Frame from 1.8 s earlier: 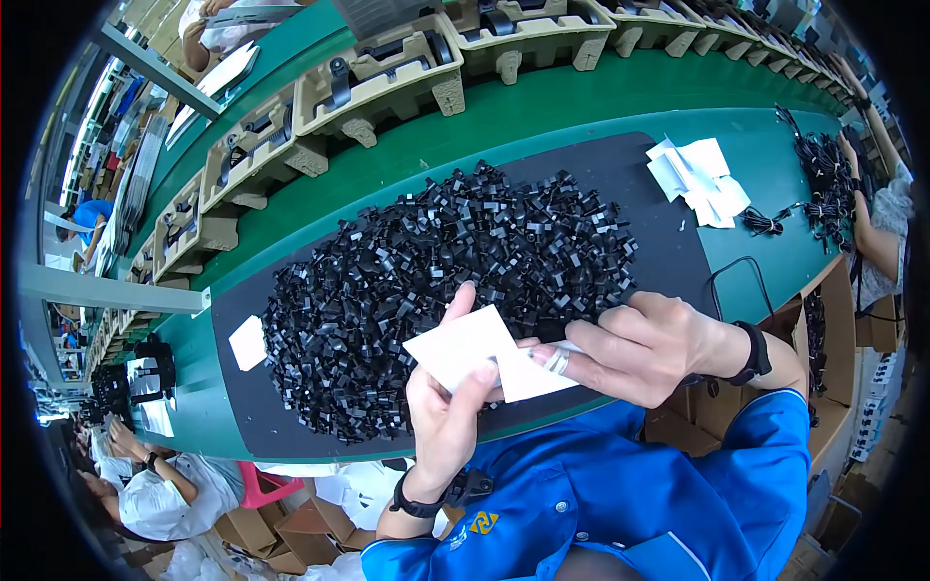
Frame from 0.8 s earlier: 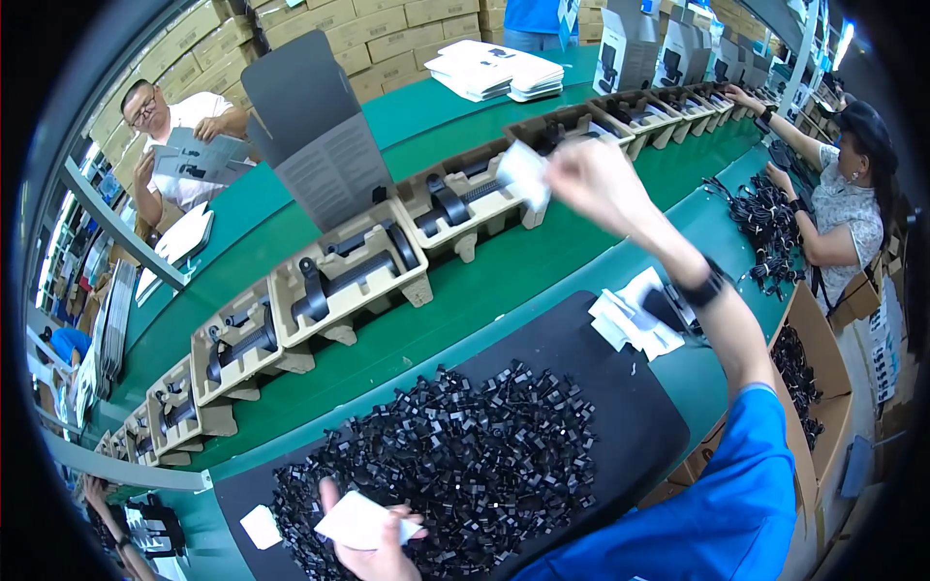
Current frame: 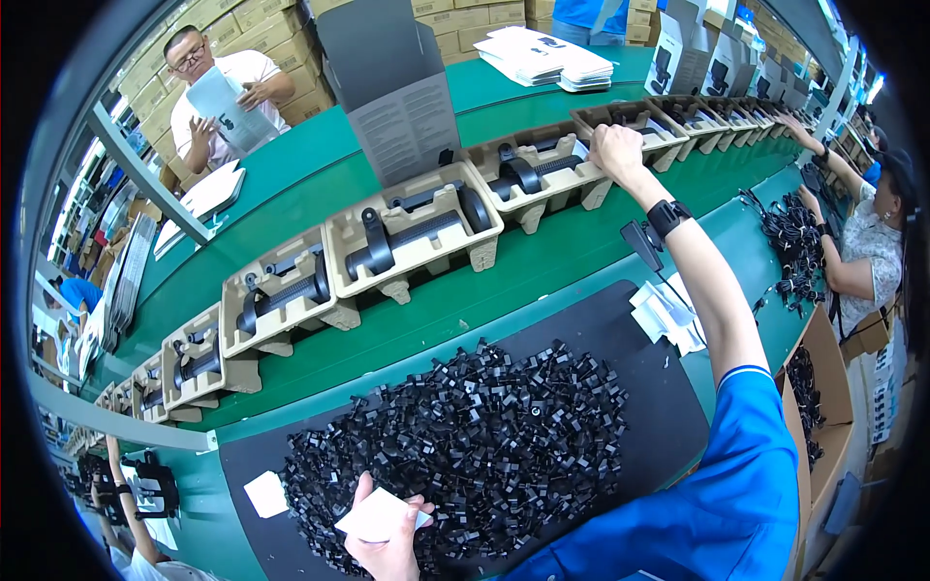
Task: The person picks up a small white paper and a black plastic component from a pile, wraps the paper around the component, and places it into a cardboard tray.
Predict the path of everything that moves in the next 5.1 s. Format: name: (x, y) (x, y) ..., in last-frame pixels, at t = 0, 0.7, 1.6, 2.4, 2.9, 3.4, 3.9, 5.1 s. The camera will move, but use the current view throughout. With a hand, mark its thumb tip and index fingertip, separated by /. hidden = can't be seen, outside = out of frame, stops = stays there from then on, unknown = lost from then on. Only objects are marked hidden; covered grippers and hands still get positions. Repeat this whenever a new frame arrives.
small white paper sleeve: hidden hidden (508, 531) (474, 530) (489, 527) (488, 569) (452, 563) (455, 545)
small white paper sleeve: (378, 517) (473, 503) (495, 546) (467, 539) (481, 535) hidden hidden hidden
left hand: (411, 503)/(368, 472) (481, 503)/(485, 482) (515, 534)/(522, 497) (495, 533)/(507, 503) (499, 533)/(514, 512) (521, 580)/(523, 556) (493, 559)/(479, 534) (487, 538)/(474, 512)
right hand: (594, 147)/(601, 147) (510, 518)/(484, 484) (532, 535)/(517, 538) (506, 539)/(487, 527) (510, 547)/(497, 530) outside/(500, 567) (545, 430)/(514, 428) (527, 461)/(500, 446)

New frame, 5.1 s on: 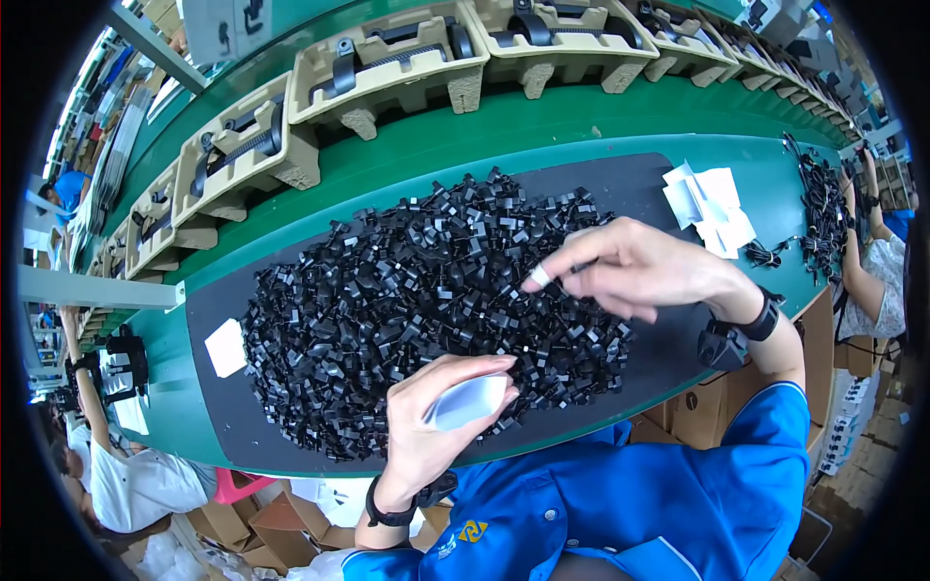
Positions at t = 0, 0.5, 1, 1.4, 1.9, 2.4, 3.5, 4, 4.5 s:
small white paper sleeve: (468, 402) (517, 373) (501, 398) (493, 402) (512, 420) (524, 394) (565, 370) (570, 387) (696, 35)
small white paper sleeve: hidden hidden hidden hidden hidden (460, 393) (488, 369) (513, 390) (322, 354)
black plastic clip: hidden (549, 381) (506, 403) (501, 422) hidden hidden hidden hidden hidden
left hand: (507, 398)/(500, 356) (557, 389)/(546, 347) (528, 393)/(535, 352) (530, 384)/(539, 347) (533, 419)/(551, 359) (512, 398)/(420, 302) (544, 373)/(513, 322) (532, 388)/(512, 328) (326, 327)/(330, 309)
right hand: (579, 294)/(544, 273) (551, 373)/(539, 353) (578, 398)/(541, 397) (564, 423)/(548, 405) (584, 432)/(544, 421) (580, 414)/(546, 393) (591, 371)/(583, 346) (594, 387)/(594, 368) (705, 32)/(712, 40)

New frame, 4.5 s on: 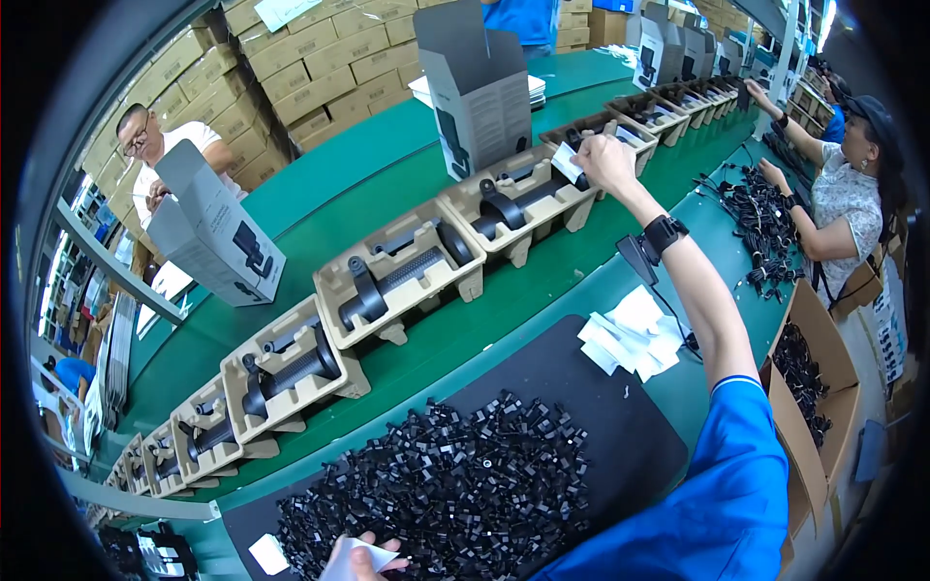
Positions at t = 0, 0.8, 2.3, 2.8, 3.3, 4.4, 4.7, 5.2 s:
small white paper sleeve: (357, 559) (463, 562) outside outside (484, 577) outside outside (506, 173)
black plastic clip: hidden hidden (504, 461) outside hidden hidden hidden hidden
left hand: (355, 544)/(354, 530) (479, 558)/(487, 529) outside/(460, 578) outside/(481, 574) outside/(480, 561) outside/(482, 562) (479, 580)/(479, 565) outside
right hand: (575, 155)/(584, 158) (485, 556)/(455, 541) (533, 471)/(500, 470) outside outside/(499, 579) outside/(498, 579) outside/(507, 572) (514, 174)/(534, 173)

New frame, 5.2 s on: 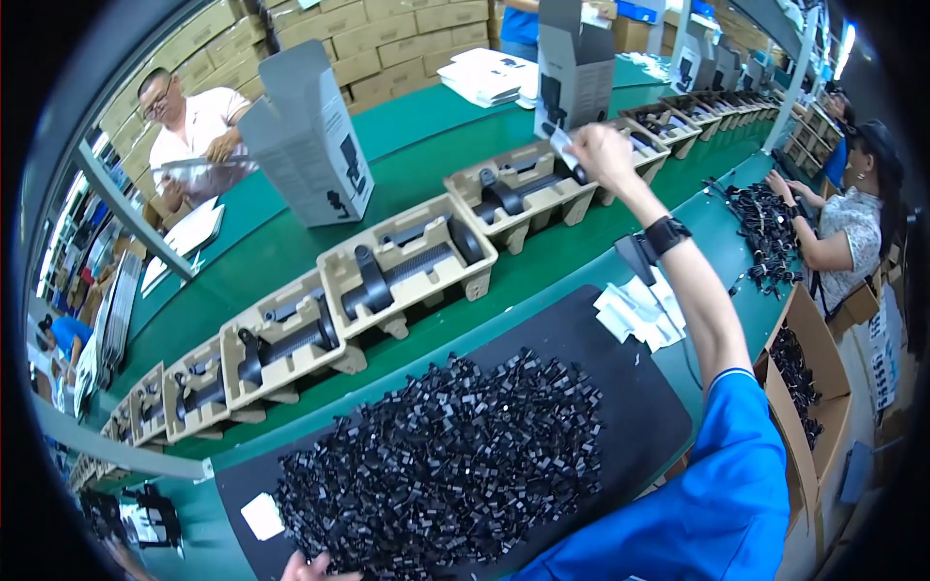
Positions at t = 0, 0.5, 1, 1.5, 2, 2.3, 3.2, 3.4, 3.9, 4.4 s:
stack of white paper sleeves: hidden hidden (268, 514) (257, 517) (384, 570) (463, 532) (479, 563) (476, 559) (479, 539) (492, 543)
small white paper sleeve: hidden hidden hidden hidden hidden hidden (486, 556) (483, 554) (488, 542) (507, 545)
left hand: (301, 562)/(297, 545) outside/(194, 569) (276, 534)/(254, 490) (266, 536)/(235, 489) outside/(367, 511) (476, 546)/(477, 506) (521, 570)/(509, 526) (505, 557)/(488, 517) (515, 544)/(498, 503) (523, 547)/(489, 487)
right hand: (570, 149)/(585, 150) (580, 160)/(575, 153) (564, 348)/(540, 333) (568, 347)/(557, 334) outside/(395, 542) (479, 541)/(462, 514) (532, 541)/(517, 523) (523, 453)/(523, 441) (537, 563)/(507, 539) (564, 542)/(523, 534)

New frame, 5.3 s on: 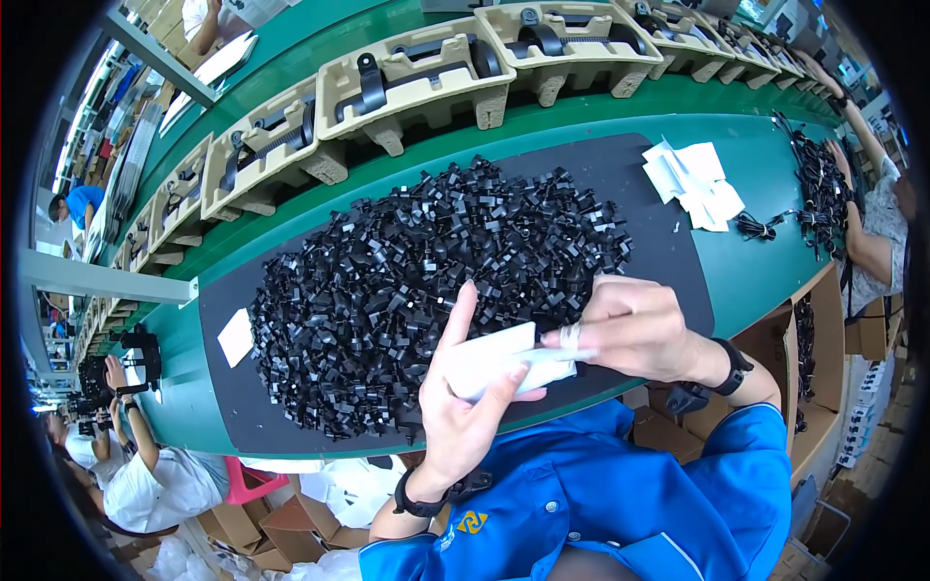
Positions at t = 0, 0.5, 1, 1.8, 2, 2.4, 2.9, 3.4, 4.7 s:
stack of white paper sleeves: (487, 360) (494, 346) (467, 342) (313, 364) (333, 377) (452, 347) (451, 360) (430, 419) (417, 411)
small white paper sleeve: (548, 363) (564, 350) (563, 331) (639, 41) hidden hidden hidden hidden hidden
small white paper sleeve: hidden hidden hidden hidden hidden hidden (460, 355) (441, 415) (431, 422)
left hand: (523, 371)/(459, 295) (540, 350)/(476, 271) (497, 332)/(449, 271) (341, 345)/(301, 306) (350, 361)/(320, 320) (466, 353)/(479, 316) (465, 370)/(491, 350) (468, 439)/(473, 380) (455, 408)/(428, 339)
right hand: (574, 364)/(568, 348) (601, 343)/(581, 331) (599, 281)/(599, 271) (644, 41)/(656, 37) (659, 46)/(670, 38) (472, 399)/(437, 324) (465, 386)/(457, 341) (474, 411)/(488, 390) (499, 449)/(476, 428)

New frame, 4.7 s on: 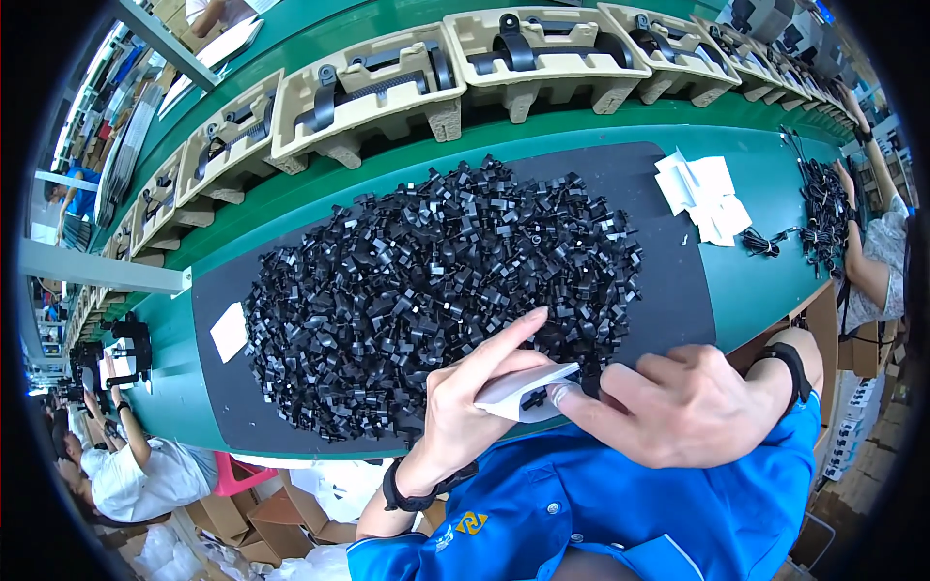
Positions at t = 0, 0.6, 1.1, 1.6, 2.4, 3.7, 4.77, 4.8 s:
stack of white paper sleeves: (511, 391) (461, 365) (501, 379) (500, 356) (509, 400) (436, 340) (429, 433) (409, 435)
small white paper sleeve: (535, 398) (537, 357) (576, 377) (567, 373) (571, 410) hidden hidden hidden
left hand: (546, 388)/(535, 310) (528, 374)/(426, 274) (535, 384)/(512, 316) (539, 384)/(502, 300) (542, 391)/(511, 335) (454, 349)/(473, 310) (475, 468)/(483, 406) (462, 462)/(464, 402)
right hand: (612, 416)/(594, 395) (575, 379)/(578, 351) (587, 381)/(585, 360) (609, 367)/(587, 359) (591, 406)/(598, 389) (493, 401)/(453, 330) (538, 388)/(523, 367) (563, 339)/(555, 318)

